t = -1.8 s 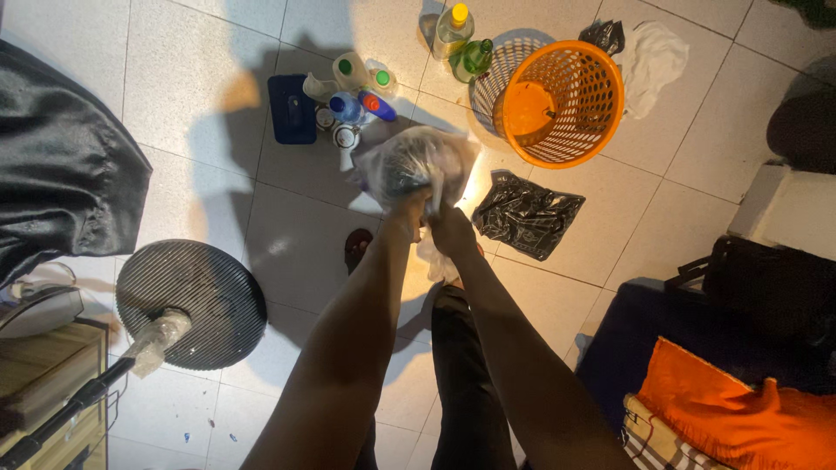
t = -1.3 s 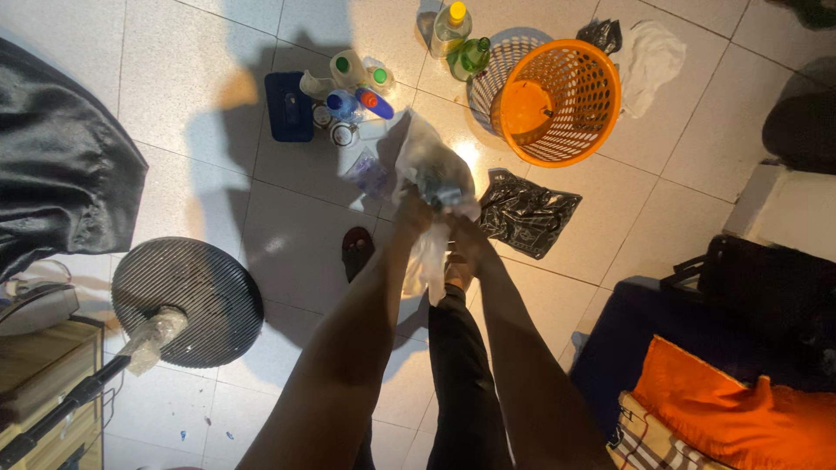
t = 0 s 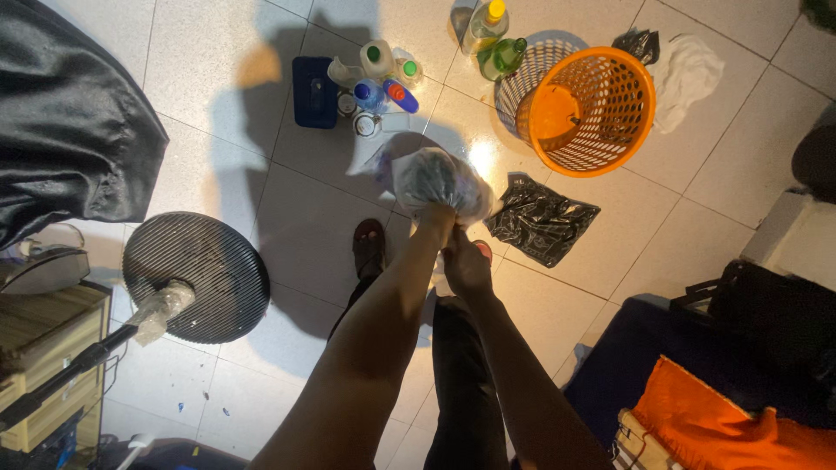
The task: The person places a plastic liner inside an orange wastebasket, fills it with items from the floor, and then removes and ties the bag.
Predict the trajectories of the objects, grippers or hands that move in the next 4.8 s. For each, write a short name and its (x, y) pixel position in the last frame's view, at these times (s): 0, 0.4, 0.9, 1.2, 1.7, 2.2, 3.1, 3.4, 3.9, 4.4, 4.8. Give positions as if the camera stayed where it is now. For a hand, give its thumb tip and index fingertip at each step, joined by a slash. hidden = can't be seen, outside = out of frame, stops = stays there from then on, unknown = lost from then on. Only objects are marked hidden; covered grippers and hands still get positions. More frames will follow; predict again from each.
clear plastic trash bag: (438, 187) (429, 193) (408, 217) (435, 217) (453, 161) (455, 213) (458, 220) (452, 225) (456, 226) (456, 235) (464, 209)
clear and purple plastic wrapper: (380, 164) (380, 164) (380, 164) (380, 164) (380, 164) (380, 164) (380, 164) (398, 203) (402, 241) (391, 364) (391, 364)
left hand: (459, 215)/(457, 214) (457, 215)/(454, 215) (464, 240)/(461, 239) (469, 224)/(465, 224) (465, 193)/(462, 194) (469, 170)/(468, 168) (441, 190)/(442, 156) (437, 188)/(446, 164) (434, 199)/(445, 172) (443, 205)/(454, 180) (463, 216)/(470, 172)
right hand: (451, 254)/(454, 236) (464, 203)/(459, 182) (398, 203)/(387, 176) (510, 179)/(517, 165) (502, 203)/(507, 200) (470, 215)/(462, 195) (483, 252)/(491, 237) (394, 242)/(404, 209) (418, 218)/(418, 191) (476, 208)/(503, 185) (479, 180)/(476, 166)

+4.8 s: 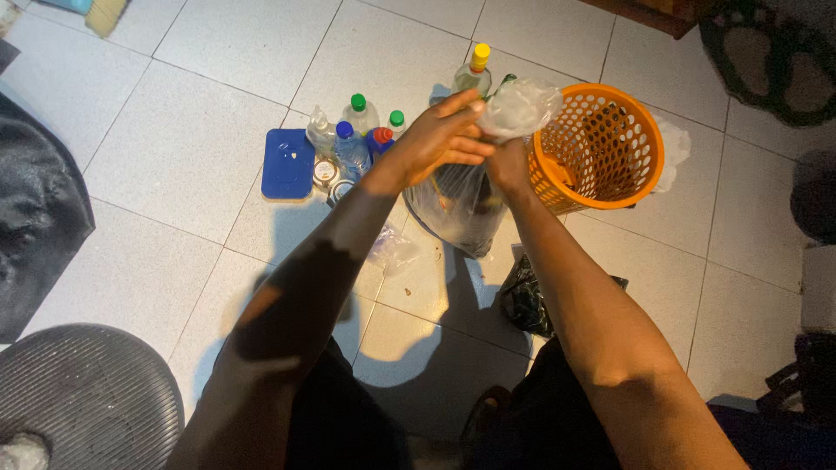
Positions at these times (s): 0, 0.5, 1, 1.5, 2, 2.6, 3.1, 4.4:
clear plastic trash bag: (468, 189) (483, 157) (473, 172) (472, 177) (472, 179) (470, 181) (481, 176) (453, 134)
left hand: (475, 114)/(475, 100) (491, 179)/(456, 117) (460, 180)/(459, 138) (459, 177)/(463, 156) (464, 175)/(463, 159) (471, 171)/(465, 142) (465, 170)/(457, 141) (434, 127)/(466, 110)
right hand: (483, 135)/(478, 124) (485, 126)/(475, 119) (476, 147)/(478, 136) (483, 144)/(477, 149) (485, 138)/(481, 144) (481, 124)/(478, 129) (494, 109)/(482, 110) (501, 86)/(499, 74)

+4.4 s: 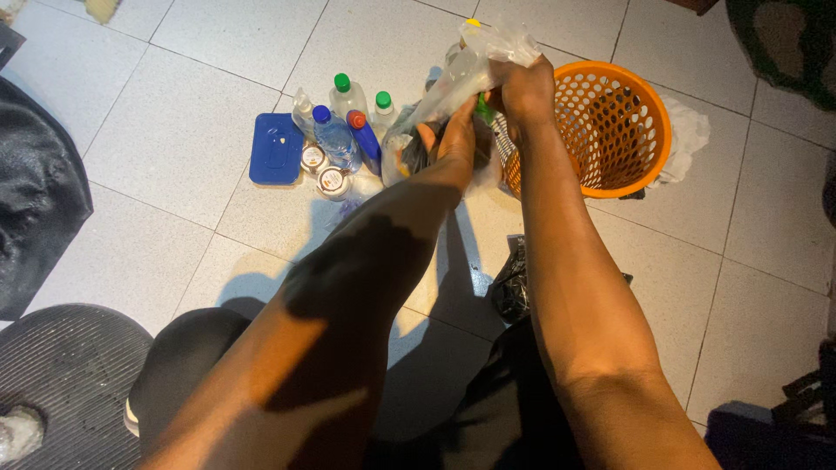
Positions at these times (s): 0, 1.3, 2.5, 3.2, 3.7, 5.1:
clear plastic trash bag: (444, 117) (469, 142) (446, 153) (459, 146) (459, 141) (455, 166)
clear and purple plastic wrapper: (355, 214) (355, 214) (398, 262) hidden hidden (475, 186)
left hand: (426, 109)/(463, 91) (474, 165)/(475, 155) (445, 103)/(444, 93) (464, 137)/(461, 125) (456, 131)/(456, 123) (419, 80)/(410, 93)
right hand: (491, 65)/(491, 51) (498, 67)/(498, 47) (405, 259)/(402, 251) (372, 254)/(372, 237) (369, 242)/(372, 230) (497, 158)/(489, 154)

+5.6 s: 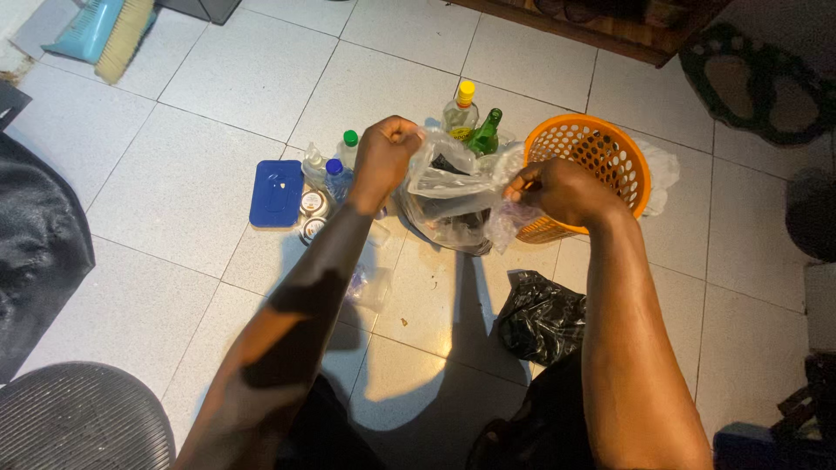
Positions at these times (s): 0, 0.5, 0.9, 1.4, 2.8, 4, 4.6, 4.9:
clear plastic trash bag: (452, 193) (449, 197) (449, 195) (457, 181) (469, 162) (471, 162) (463, 167) (451, 188)
clear and purple plastic wrapper: (509, 222) (499, 144) (493, 149) hidden hidden hidden hidden hidden
clear and purple plastic wrapper: hidden hidden hidden hidden hidden hidden (370, 293) (457, 179)
left hand: (423, 139)/(424, 139) (425, 127)/(432, 130) (443, 114)/(437, 142) (445, 180)/(410, 143) (422, 130)/(427, 129) (416, 128)/(418, 127) (413, 129)/(418, 126) (417, 135)/(420, 130)
right hand: (518, 201)/(505, 193) (527, 125)/(524, 117) (511, 134)/(506, 136) (516, 136)/(519, 135) (339, 286)/(342, 281) (349, 275)/(350, 267) (367, 283)/(365, 278) (458, 183)/(458, 165)

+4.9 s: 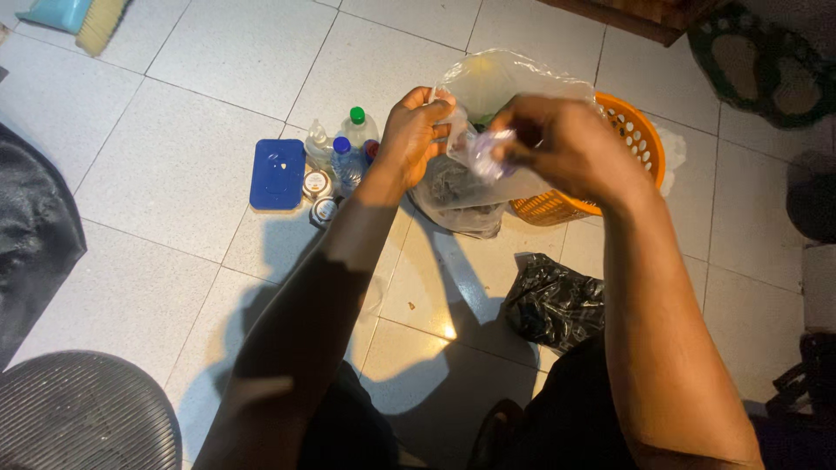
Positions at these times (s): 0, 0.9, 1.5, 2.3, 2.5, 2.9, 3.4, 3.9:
clear plastic trash bag: (483, 163) (495, 143) (488, 148) (500, 143) (504, 141) stops
clear and purple plastic wrapper: (489, 153) (490, 126) stops
right hand: (501, 156)/(500, 137) (456, 212)/(446, 214) (365, 294)/(362, 292) (333, 288)/(334, 284) (328, 284)/(332, 279) (332, 291)/(339, 287) (333, 299)/(343, 297) (364, 269)/(381, 270)

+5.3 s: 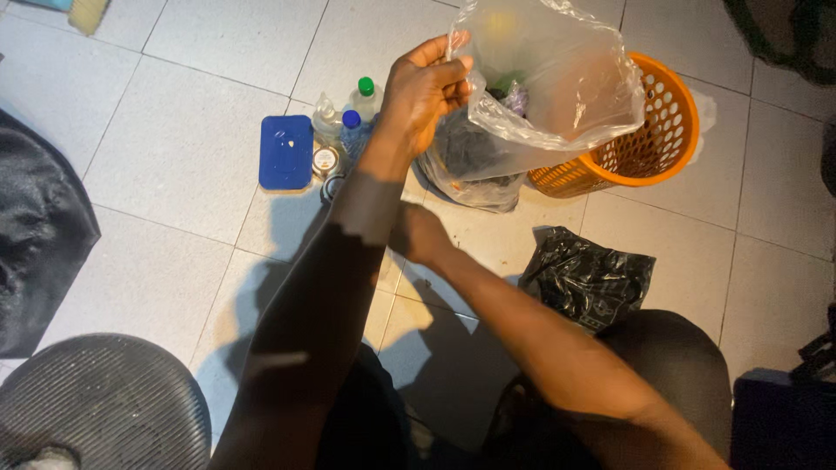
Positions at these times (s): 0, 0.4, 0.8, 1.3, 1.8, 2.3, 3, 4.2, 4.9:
clear and purple plastic wrapper: hidden (557, 57) (528, 125) stops
clear and purple plastic wrapper: hidden (404, 257) (404, 257) (393, 260) (392, 261) (388, 275) (393, 265) stops
left hand: (464, 60)/(465, 37) (472, 65)/(472, 28) (470, 60)/(466, 53) (467, 57)/(465, 57) (466, 63)/(461, 62) (470, 63)/(465, 63) (472, 67)/(464, 69) (474, 70)/(469, 73) (475, 66)/(472, 66)
right hand: (381, 232)/(380, 214) (601, 53)/(619, 64) (498, 192)/(493, 184) (416, 253)/(408, 258) (410, 246)/(398, 256) (383, 281)/(379, 275) (399, 263)/(388, 246) (404, 250)/(383, 252) (387, 261)/(379, 255)

